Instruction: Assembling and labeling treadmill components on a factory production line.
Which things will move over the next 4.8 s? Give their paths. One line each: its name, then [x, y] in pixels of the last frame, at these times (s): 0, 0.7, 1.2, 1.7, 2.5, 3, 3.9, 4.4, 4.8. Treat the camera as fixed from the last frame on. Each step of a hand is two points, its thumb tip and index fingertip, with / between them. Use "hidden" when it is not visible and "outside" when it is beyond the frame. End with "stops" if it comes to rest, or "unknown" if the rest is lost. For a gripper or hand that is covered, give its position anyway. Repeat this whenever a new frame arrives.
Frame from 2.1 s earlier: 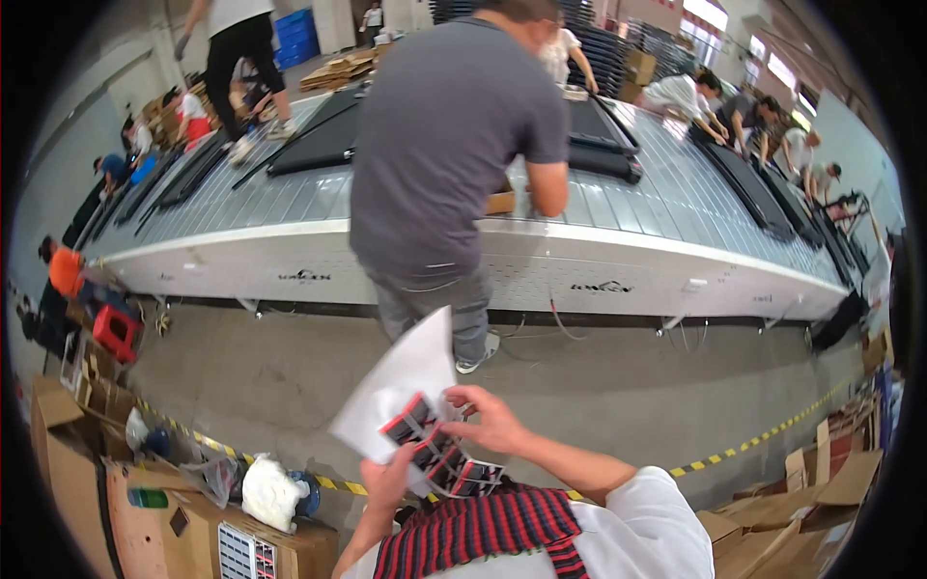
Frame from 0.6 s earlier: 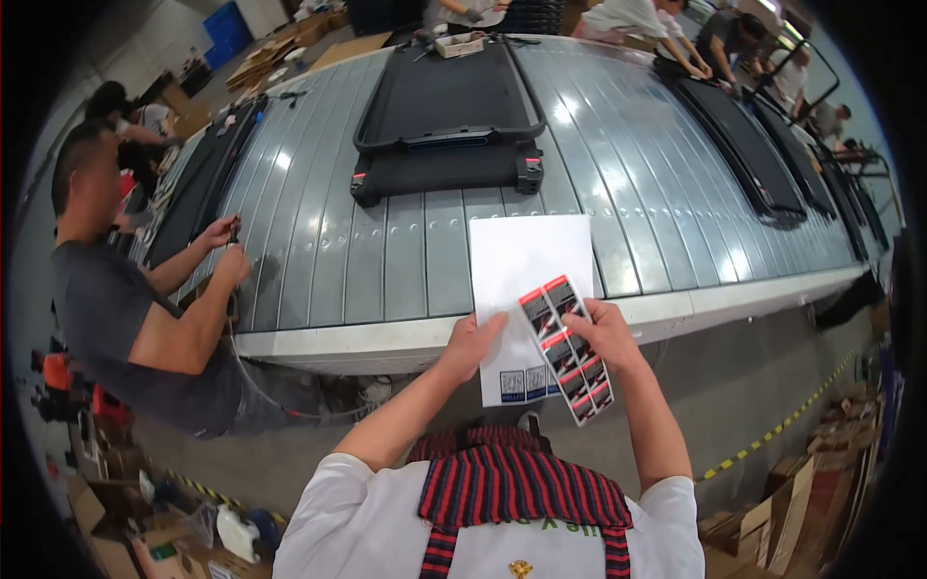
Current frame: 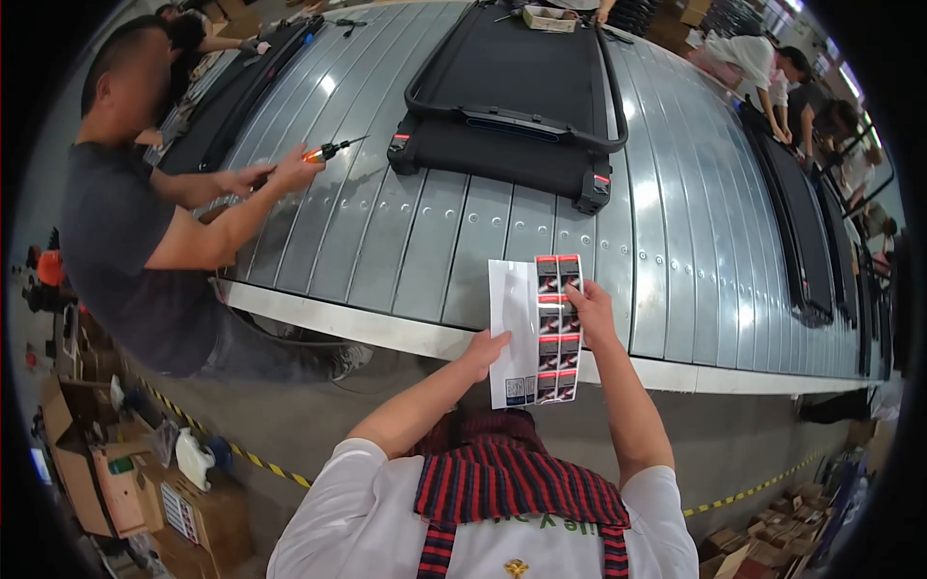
white paper sheet: [516, 330] [550, 269] hidden hidden hidden hidden hidden hidden hidden
red and black sticker sheet: [558, 330] [570, 284] hidden hidden hidden hidden hidden hidden hidden
black plastic end cap: hidden hidden hidden hidden hidden hidden [64, 448] hidden [45, 402]
black end cap with red label: hidden hidden hidden hidden hidden hidden [68, 404] [58, 423] [45, 416]
left hand: [509, 333]/[512, 332] [374, 440]/[375, 438] [238, 430]/[238, 425] [147, 472]/[148, 474] unknown
right hand: [568, 289]/[567, 283] [556, 270]/[561, 250] [254, 411]/[257, 407] [128, 376]/[133, 379] [79, 343]/[80, 342] [55, 361]/[54, 361] [65, 402]/[67, 406] [55, 423]/[56, 424] [42, 412]/[44, 419]

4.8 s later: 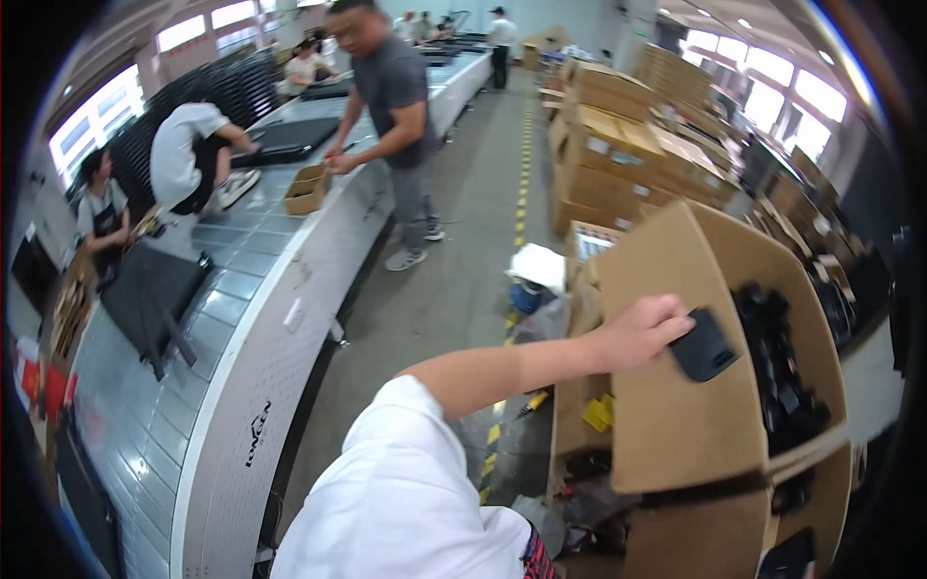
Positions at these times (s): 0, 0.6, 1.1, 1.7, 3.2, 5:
black plastic end cap: [702, 345] [325, 264] [334, 177] [313, 148] hidden hidden
black end cap with red label: [789, 556] [407, 293] [347, 180] [311, 151] hidden hidden
left hand: [687, 325]/[677, 334] [325, 269]/[325, 263] [339, 179]/[334, 167] [313, 143]/[314, 145] [783, 420]/[798, 427] [410, 497]/[440, 480]
right hand: [793, 571]/[799, 554] [414, 291]/[419, 296] [350, 179]/[357, 177] [390, 185]/[395, 186] outside [457, 429]/[456, 408]

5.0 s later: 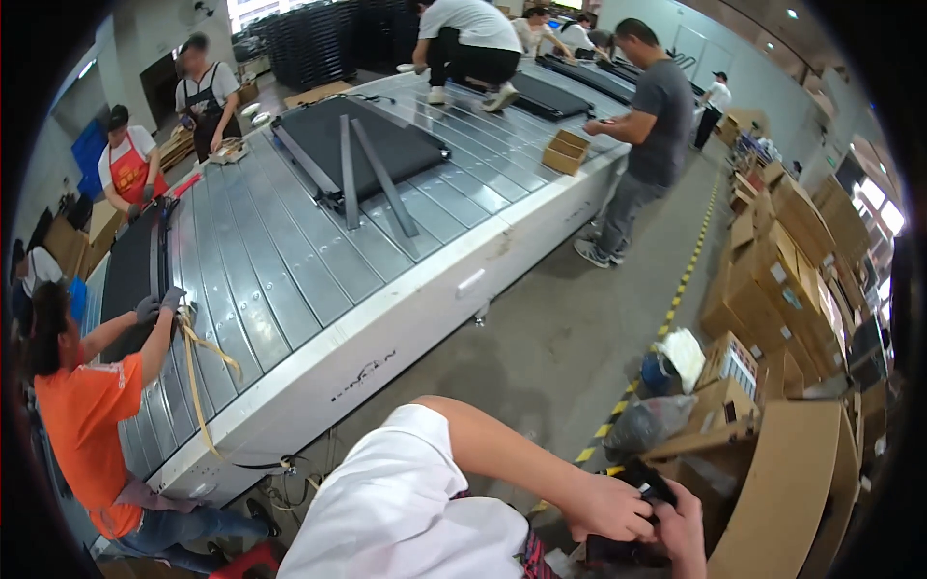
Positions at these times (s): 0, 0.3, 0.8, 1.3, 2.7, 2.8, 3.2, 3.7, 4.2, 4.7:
black plastic end cap: [616, 538] [407, 288] hidden hidden [365, 215] stops
black end cap with red label: [649, 492] [434, 313] [419, 236] stops
black plastic end cap: hidden hidden hidden hidden hidden outside [530, 515] [203, 359] [177, 397] [177, 397]
black end cap with red label: hidden hidden hidden hidden hidden hidden [545, 498] [217, 351] [204, 391] [204, 391]
left hand: [578, 544]/[621, 540] [434, 331]/[436, 303] [468, 277]/[480, 250] unknown
right hand: [661, 505]/[662, 485] [571, 412]/[578, 390] [648, 540]/[660, 528] unknown

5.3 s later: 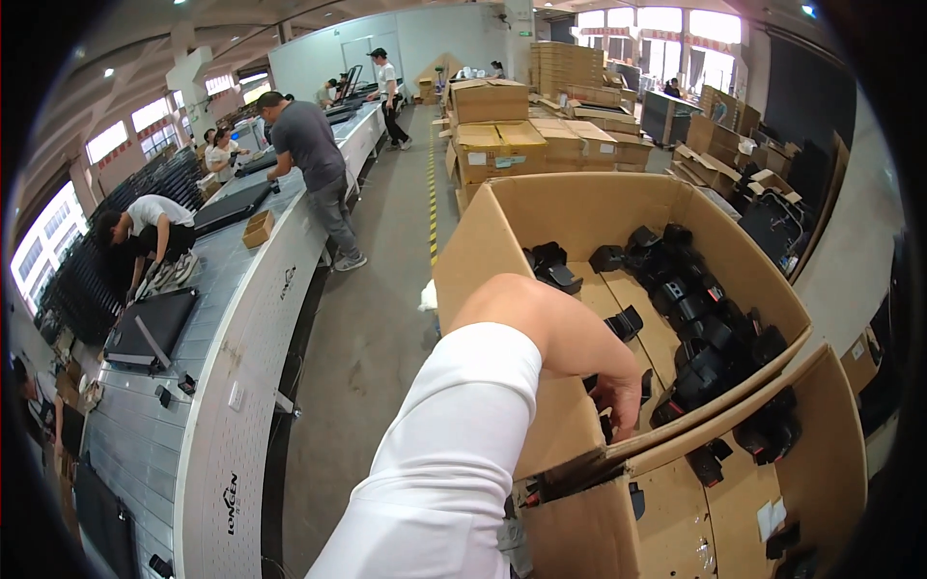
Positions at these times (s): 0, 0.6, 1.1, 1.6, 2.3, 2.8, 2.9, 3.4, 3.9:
black end cap with red label: [159, 566] [159, 566] [159, 566] [159, 566] [159, 566] [158, 557] [158, 556] [158, 547] [165, 554]
black plastic end cap: [608, 423] [690, 242] [267, 533] [166, 520] [142, 525] [137, 543] [134, 546] outside hidden
black end cap with red label: hidden hidden [283, 465] [164, 494] [138, 514] [128, 539] [126, 544] outside hidden
left hand: [611, 449]/[610, 445] [697, 252]/[675, 235] [293, 577]/[269, 533] [149, 515]/[156, 494] [137, 524]/[140, 523] [132, 535]/[137, 542] [129, 539]/[133, 545] outside unknown
right hand: outside [743, 559]/[754, 538] [272, 472]/[282, 435] [188, 503]/[175, 480] [147, 510]/[145, 512] [154, 527]/[142, 530] [145, 529]/[137, 533] [142, 535]/[146, 538] [153, 547]/[157, 547]

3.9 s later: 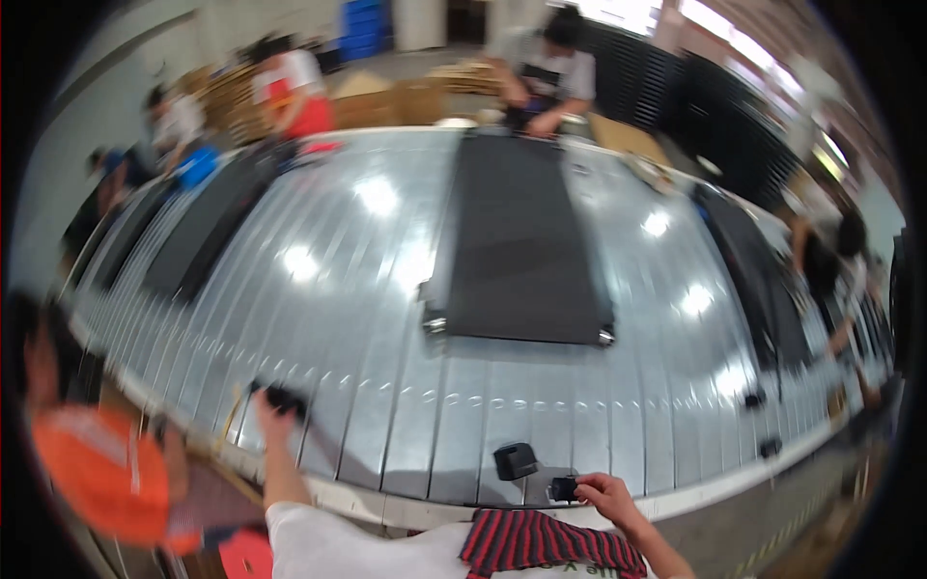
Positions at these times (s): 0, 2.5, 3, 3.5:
right hand: [581, 488]/[577, 483] outside unknown

